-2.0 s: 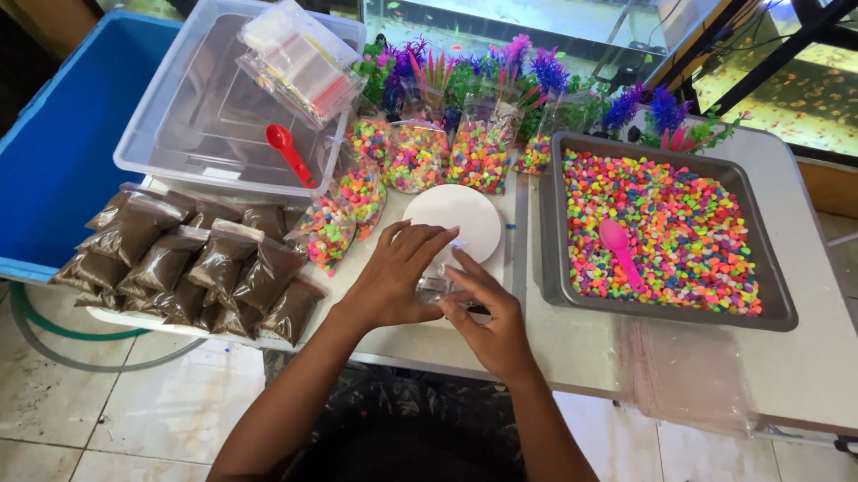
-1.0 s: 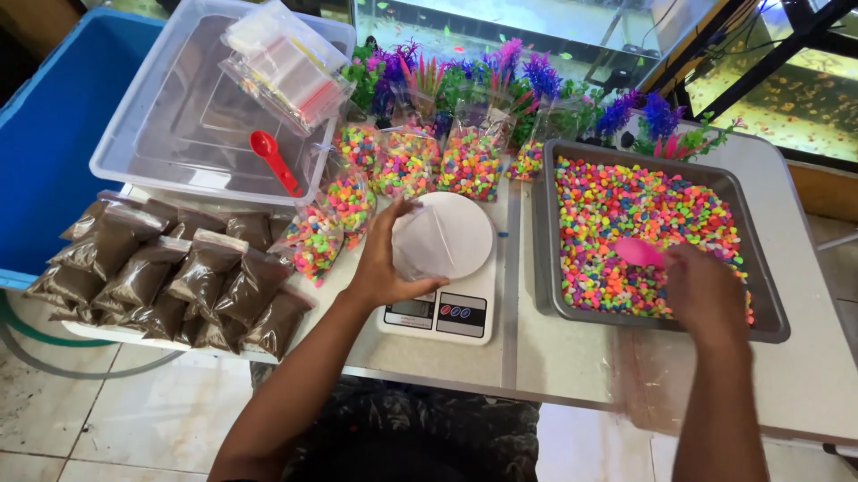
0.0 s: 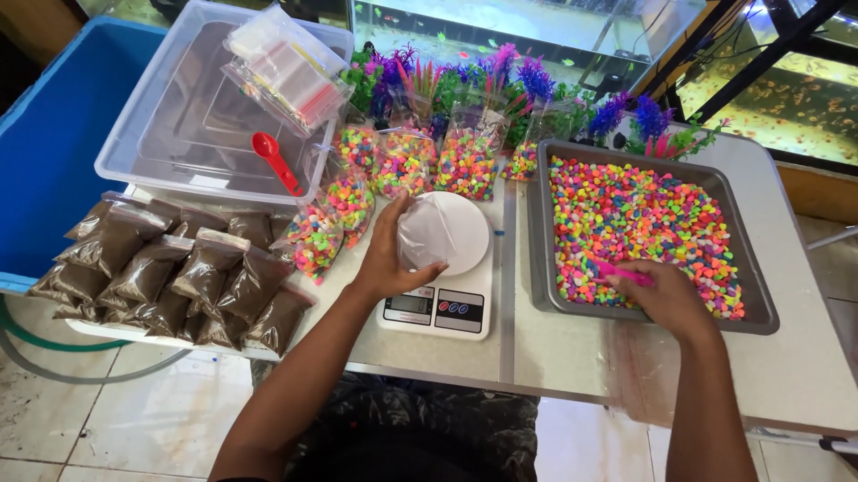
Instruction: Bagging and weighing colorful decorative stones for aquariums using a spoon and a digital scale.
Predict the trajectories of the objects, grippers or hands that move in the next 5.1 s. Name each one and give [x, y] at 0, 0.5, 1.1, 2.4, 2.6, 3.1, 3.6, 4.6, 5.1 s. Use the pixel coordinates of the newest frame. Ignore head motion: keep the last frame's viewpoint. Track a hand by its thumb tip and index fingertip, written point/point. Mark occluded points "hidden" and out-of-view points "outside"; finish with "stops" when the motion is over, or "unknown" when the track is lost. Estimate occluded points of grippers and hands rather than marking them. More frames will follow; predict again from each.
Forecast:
pink plastic spoon: [617, 272] [617, 266] [573, 245] [599, 205] [656, 263] [638, 269] [625, 271] [598, 249] [541, 220]
small clear zip bag: [425, 234] [428, 237] [437, 237] [459, 231] stops
left hand: [441, 269]/[404, 196] [442, 271]/[412, 198] [449, 275]/[425, 203] [470, 269]/[433, 176] [456, 268]/[413, 175] [432, 288]/[390, 206] [414, 299]/[367, 230] stops
right hand: [609, 278]/[614, 268] [606, 270]/[608, 262] [578, 255]/[574, 238] [602, 218]/[616, 198] [653, 256]/[677, 259] [636, 266]/[665, 294] [621, 266]/[646, 294] [597, 253]/[606, 270] [560, 219]/[555, 232]

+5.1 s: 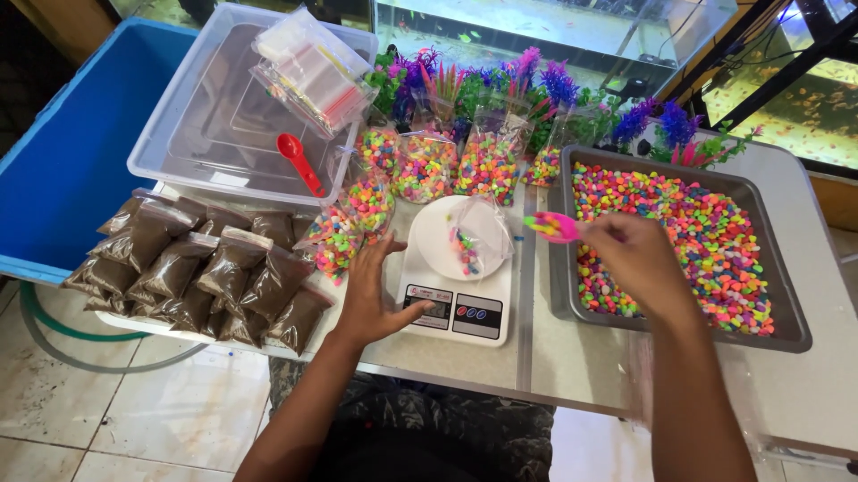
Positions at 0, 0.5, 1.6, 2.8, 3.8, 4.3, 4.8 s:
pink plastic spoon: [566, 229] [500, 215] [681, 228] hidden [706, 218] hidden hidden
left hand: [431, 304]/[390, 234] [432, 305]/[390, 234] [434, 306]/[396, 236] [438, 313]/[413, 245] stops
right hand: [585, 228]/[579, 241] [517, 228]/[519, 225] [691, 258]/[693, 221] [719, 222]/[716, 221] [706, 233]/[716, 208] [694, 216]/[681, 204] [673, 269]/[634, 237]

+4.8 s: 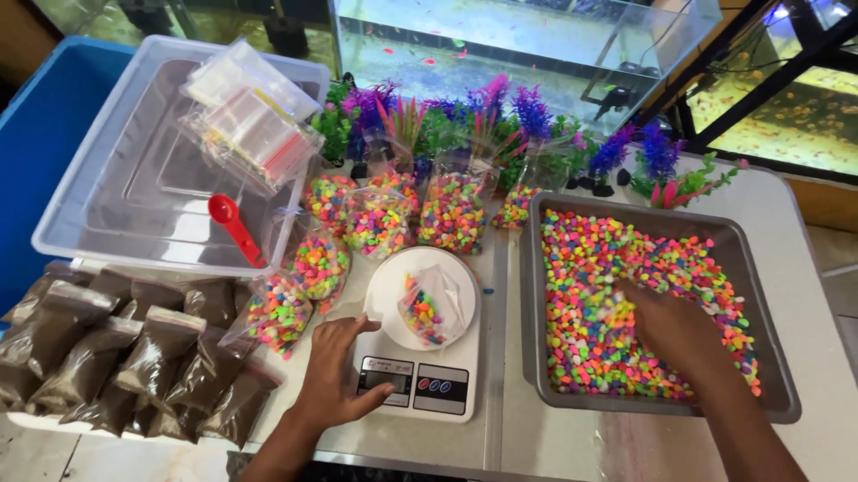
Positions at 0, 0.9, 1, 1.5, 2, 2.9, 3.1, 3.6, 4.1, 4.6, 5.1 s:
right hand: [654, 323]/[613, 284] [637, 261]/[624, 239] [634, 265]/[621, 243] [713, 322]/[696, 270] [718, 342]/[712, 341] [685, 335]/[683, 312] [685, 329]/[692, 324] [692, 319]/[694, 322] [695, 314]/[703, 320] [696, 313]/[697, 316] [690, 326]/[689, 315]

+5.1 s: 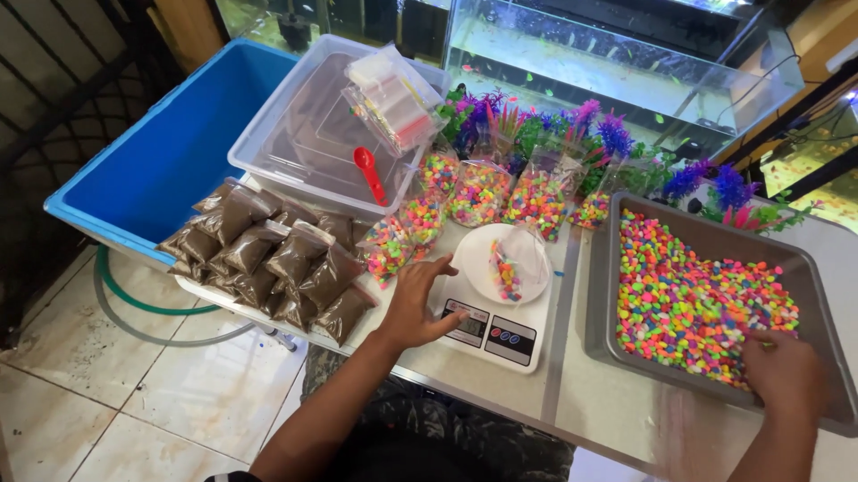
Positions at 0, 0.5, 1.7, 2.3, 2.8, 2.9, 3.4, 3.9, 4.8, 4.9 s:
pink plastic spoon: [753, 335] [752, 334] [751, 338] [747, 336] [746, 334] [747, 334] [746, 335] [739, 328] [606, 271] [585, 261]
right hand: [749, 344]/[749, 337] [742, 336]/[740, 341] [744, 340]/[736, 341] [745, 338]/[737, 331] [744, 337]/[738, 331] [745, 337]/[740, 331] [745, 335]/[741, 331] [737, 332]/[733, 324] [623, 286]/[610, 265] [594, 278]/[586, 257]

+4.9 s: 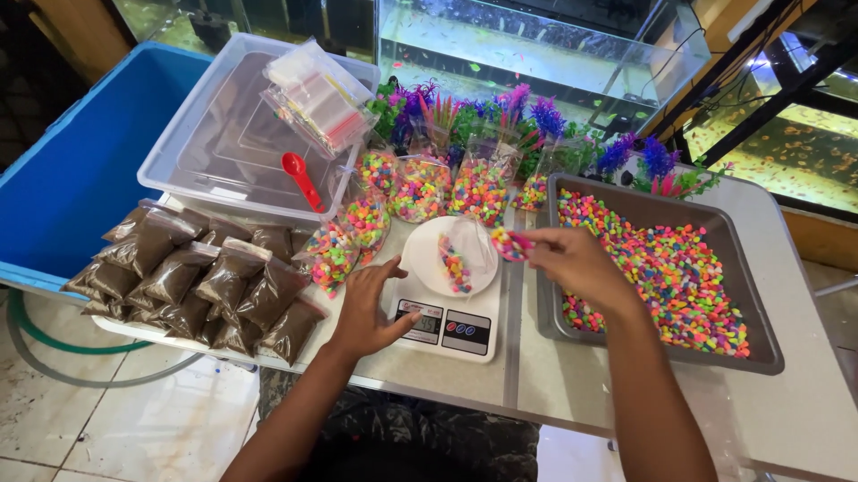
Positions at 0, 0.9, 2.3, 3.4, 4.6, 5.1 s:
pink plastic spoon: [521, 244] [487, 236] [671, 272] [640, 275] [516, 245] [493, 236]
right hand: [531, 260]/[523, 240] [498, 244]/[489, 227] [678, 282]/[682, 261] [636, 284]/[630, 270] [524, 245]/[517, 228] [502, 252]/[488, 229]

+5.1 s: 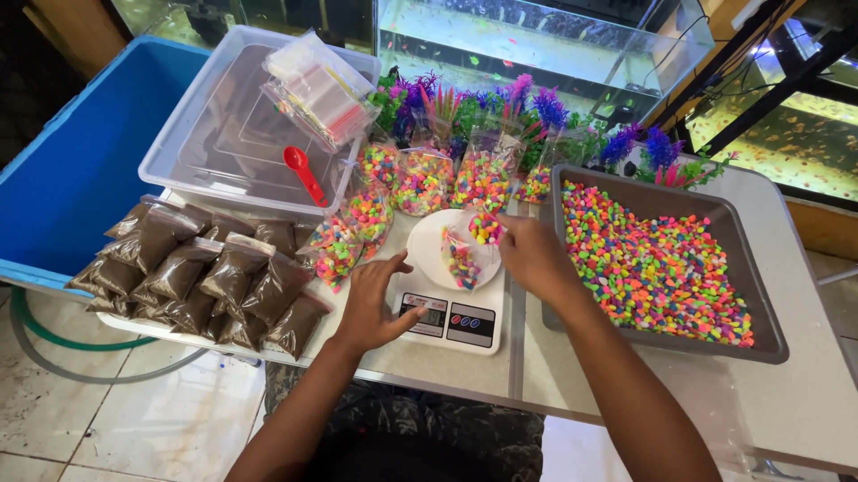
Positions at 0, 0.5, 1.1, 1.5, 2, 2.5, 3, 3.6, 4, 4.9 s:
pink plastic spoon: [495, 229] [489, 224] [668, 279] [647, 306] [639, 291] [625, 281] [620, 280] [624, 271] [600, 256] [509, 235]
right hand: [504, 245]/[490, 222] [511, 248]/[496, 226] [682, 275]/[686, 285] [671, 304]/[669, 327] [636, 287]/[639, 289] [619, 276]/[619, 274] [623, 276]/[615, 268] [636, 277]/[630, 266] [602, 266]/[600, 249] [513, 250]/[509, 222]

